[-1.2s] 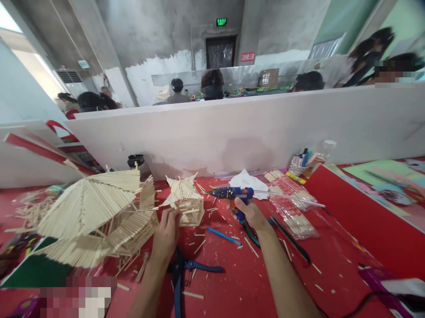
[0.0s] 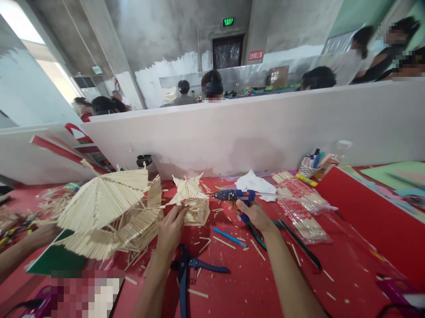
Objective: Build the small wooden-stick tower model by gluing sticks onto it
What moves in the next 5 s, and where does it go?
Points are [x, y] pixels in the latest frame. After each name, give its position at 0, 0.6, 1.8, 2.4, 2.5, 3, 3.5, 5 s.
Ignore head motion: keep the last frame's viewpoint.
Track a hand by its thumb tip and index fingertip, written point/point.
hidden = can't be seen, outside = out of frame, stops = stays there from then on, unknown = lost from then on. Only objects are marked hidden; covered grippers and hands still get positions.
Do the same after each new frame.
blue hot glue gun: [236, 196] [217, 208] [202, 212] [203, 214] [203, 212] [202, 214] [201, 216] [226, 206]
left hand: [181, 215]/[189, 208] [183, 231]/[192, 228] [190, 234]/[200, 230] [191, 235]/[199, 231] [191, 235]/[198, 232] [191, 236]/[200, 231] [190, 236]/[199, 233] [186, 238]/[195, 237]
right hand: [236, 200]/[232, 209] [213, 213]/[213, 216] [196, 216]/[197, 218] [197, 217]/[196, 215] [198, 217]/[196, 214] [198, 218]/[196, 216] [197, 220]/[199, 221] [224, 210]/[225, 209]

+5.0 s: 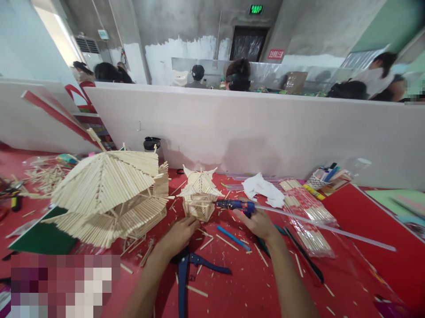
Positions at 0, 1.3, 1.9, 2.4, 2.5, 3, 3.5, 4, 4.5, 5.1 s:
blue hot glue gun: [238, 206] [235, 207] [236, 206] [240, 204] [238, 209] [249, 204] [234, 205] [235, 212] [241, 213] [241, 213]
left hand: [188, 231]/[197, 232] [191, 231]/[197, 232] [191, 230]/[197, 232] [186, 229]/[197, 229] [187, 228]/[197, 228] [191, 223]/[198, 222] [191, 219]/[196, 217] [190, 218]/[195, 215] [190, 220]/[196, 216] [189, 219]/[194, 212]
right hand: [235, 210]/[235, 208] [232, 211]/[235, 215] [234, 210]/[236, 212] [237, 210]/[241, 217] [237, 214]/[241, 221] [246, 219]/[249, 216] [237, 217]/[240, 214] [242, 222]/[244, 216] [207, 220]/[203, 220] [201, 216]/[195, 216]

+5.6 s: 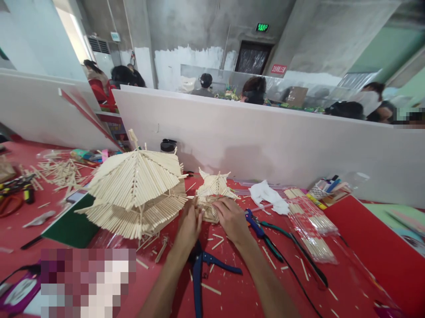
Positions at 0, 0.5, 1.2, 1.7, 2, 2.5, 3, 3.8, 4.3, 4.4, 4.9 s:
short wooden stick: [207, 203] [206, 204] [204, 205] [204, 204] [204, 204] [212, 204] [214, 205] stops
left hand: [199, 212]/[197, 197] [201, 212]/[198, 198] [198, 214]/[196, 199] [198, 212]/[197, 198] [198, 212]/[198, 198] [198, 214]/[202, 200] [197, 216]/[207, 202] stops
right hand: [215, 206]/[210, 206] [215, 205]/[211, 205] [208, 213]/[201, 206] [210, 215]/[202, 206] [211, 215]/[202, 205] [234, 213]/[231, 209] [220, 211]/[224, 200] [220, 209]/[224, 201] [221, 209]/[224, 204] [221, 209]/[224, 202] [229, 207]/[231, 197]

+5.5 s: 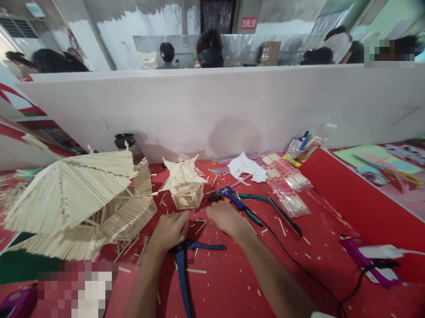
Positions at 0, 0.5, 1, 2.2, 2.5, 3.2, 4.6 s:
dark blue cutting pliers: [180, 248] [180, 248] [180, 248] [180, 248] [180, 248] [180, 248] [204, 231]
short wooden stick: hidden hidden [201, 222] [198, 209] [199, 213] [193, 214] [192, 212]
left hand: [184, 219]/[187, 223] [191, 225]/[193, 228] [197, 224]/[202, 218] [193, 217]/[196, 210] [199, 219]/[205, 214] [195, 221]/[192, 230] [197, 219]/[196, 226]
right hand: [213, 217]/[211, 217] [217, 215]/[215, 214] [214, 226]/[212, 228] [208, 204]/[205, 206] [204, 207]/[200, 211] [230, 214]/[230, 205] [205, 238]/[197, 219]

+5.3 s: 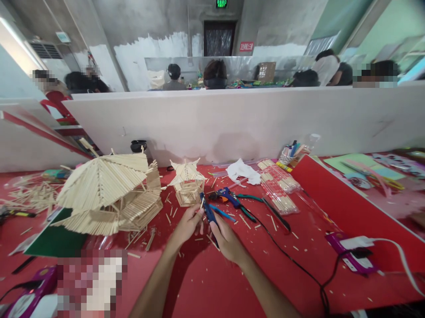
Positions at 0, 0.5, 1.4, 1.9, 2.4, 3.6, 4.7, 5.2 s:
dark blue cutting pliers: [210, 215] [210, 213] [210, 212] [210, 213] [210, 212] [213, 208] [205, 227] [204, 227]
short wooden stick: [202, 202] [203, 202] [203, 204] [203, 204] [202, 204] [206, 203] [195, 205] [191, 200]
left hand: [207, 208]/[209, 214] [208, 208]/[210, 212] [208, 209]/[209, 215] [207, 208]/[207, 216] [207, 208]/[208, 214] [209, 208]/[212, 214] [183, 214]/[194, 207] [176, 214]/[188, 205]
right hand: [211, 221]/[205, 206] [212, 220]/[207, 204] [214, 220]/[207, 207] [213, 220]/[207, 206] [214, 221]/[208, 206] [216, 218]/[209, 211] [202, 231]/[203, 214] [191, 200]/[188, 202]

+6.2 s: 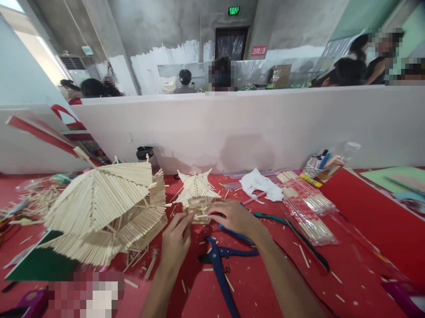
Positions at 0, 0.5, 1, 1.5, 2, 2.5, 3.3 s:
short wooden stick: [202, 215] [197, 207] [198, 207] [198, 208] [201, 206] [201, 206] [193, 208]
left hand: [186, 223]/[196, 214] [185, 219]/[182, 205] [183, 229]/[193, 210] [188, 231]/[199, 209] [187, 230]/[197, 208] [187, 230]/[197, 208] [183, 218]/[184, 206]
right hand: [210, 217]/[206, 218] [210, 205]/[206, 207] [211, 207]/[202, 206] [209, 207]/[203, 207] [215, 204]/[209, 204] [208, 210]/[203, 209] [201, 208]/[201, 210]

